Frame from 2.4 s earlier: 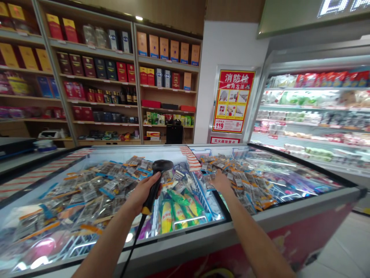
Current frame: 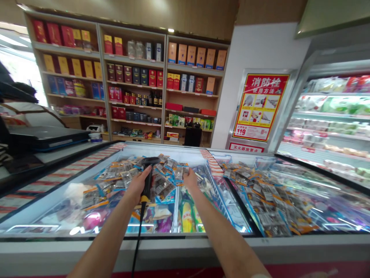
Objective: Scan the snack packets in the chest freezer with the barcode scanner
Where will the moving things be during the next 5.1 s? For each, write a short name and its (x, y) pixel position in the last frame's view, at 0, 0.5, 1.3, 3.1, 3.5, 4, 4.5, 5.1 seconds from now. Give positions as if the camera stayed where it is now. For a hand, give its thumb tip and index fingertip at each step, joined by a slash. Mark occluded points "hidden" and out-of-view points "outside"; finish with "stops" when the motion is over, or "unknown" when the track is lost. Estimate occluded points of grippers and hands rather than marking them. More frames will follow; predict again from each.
black and yellow barcode scanner: (148, 175) (172, 175) (183, 176) (156, 169) (155, 171) (180, 174) (184, 176) (183, 178)
orange-edged snack packet: hidden hidden hidden hidden hidden hidden (228, 169) (213, 170)
left hand: (152, 167)/(153, 177) (175, 169)/(176, 177) (188, 169)/(188, 180) (160, 162)/(160, 172) (159, 164)/(160, 174) (184, 168)/(183, 178) (188, 169)/(188, 178) (187, 171)/(187, 181)
right hand: (183, 174)/(183, 167) (227, 174)/(228, 171) (221, 173)/(223, 175) unknown

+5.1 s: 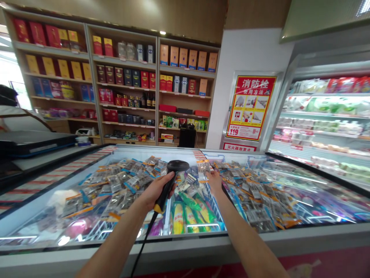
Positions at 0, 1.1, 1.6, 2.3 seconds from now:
black and yellow barcode scanner: (171, 180) (140, 176) (159, 176) (169, 177)
left hand: (174, 173)/(174, 183) (145, 169)/(147, 178) (162, 170)/(163, 177) (174, 170)/(174, 179)

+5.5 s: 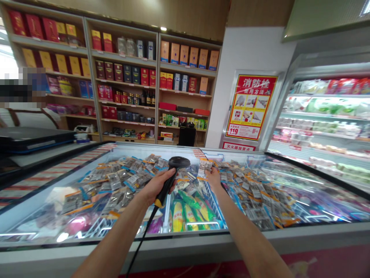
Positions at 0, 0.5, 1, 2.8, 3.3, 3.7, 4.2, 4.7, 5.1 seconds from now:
black and yellow barcode scanner: (172, 176) (146, 174) (159, 175) (172, 179) (149, 175) (161, 176) (175, 178) (223, 173) (264, 178)
left hand: (175, 169)/(176, 178) (150, 167)/(151, 175) (162, 169)/(163, 177) (175, 172)/(175, 183) (151, 168)/(153, 176) unknown

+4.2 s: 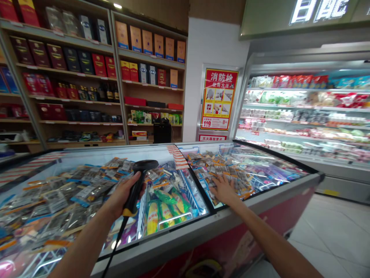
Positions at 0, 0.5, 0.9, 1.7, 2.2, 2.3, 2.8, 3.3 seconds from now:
black and yellow barcode scanner: (139, 181) (190, 166) (228, 163) (220, 167) (205, 182) (207, 182) (193, 172) (190, 177)
blue-edged snack packet: hidden hidden hidden (177, 168) (176, 166) (176, 166) (173, 162) (169, 162)
right hand: (211, 188)/(212, 180) (194, 168)/(188, 167) (230, 161)/(225, 164) (225, 164)/(217, 169) (205, 172)/(201, 179) (207, 172)/(202, 178) (194, 161)/(189, 167) (191, 166)/(187, 173)

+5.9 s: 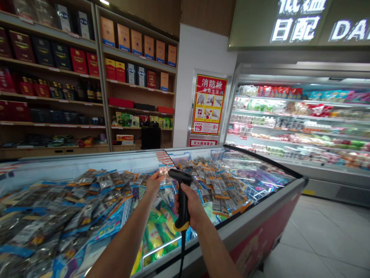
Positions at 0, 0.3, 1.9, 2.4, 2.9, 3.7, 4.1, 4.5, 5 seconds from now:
black and yellow barcode scanner: (183, 196) (187, 194) (207, 190) (188, 194) (196, 190) (222, 195) (216, 195) (200, 196) (193, 193)
blue-edged snack packet: hidden hidden (182, 176) (170, 173) hidden hidden hidden hidden hidden
clear snack packet: hidden hidden hidden hidden hidden hidden (184, 185) (178, 181) (170, 176)
right hand: (182, 183)/(178, 189) (186, 180)/(184, 187) (207, 179)/(204, 188) (188, 180)/(183, 186) (195, 178)/(193, 186) (222, 184)/(219, 191) (216, 184)/(213, 190) (200, 183)/(196, 191) (194, 179)/(189, 186)

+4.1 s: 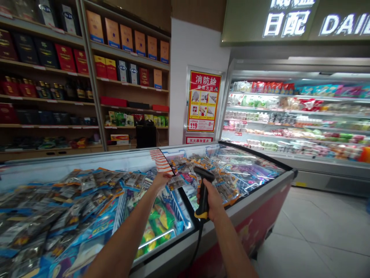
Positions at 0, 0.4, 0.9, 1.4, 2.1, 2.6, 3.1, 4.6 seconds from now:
black and yellow barcode scanner: (204, 189) (188, 190) (180, 188) (178, 186) (215, 185) (210, 183) (191, 187) (211, 189)
clear snack packet: (175, 181) (169, 177) (162, 173) (160, 173) hidden hidden hidden hidden
orange-edged snack packet: hidden hidden hidden hidden hidden (181, 166) (171, 167) (189, 175)
right hand: (203, 178)/(201, 184) (188, 178)/(184, 186) (181, 175)/(177, 181) (179, 173)/(174, 179) (215, 175)/(213, 181) (210, 173)/(206, 179) (191, 174)/(188, 182) (210, 178)/(207, 185)

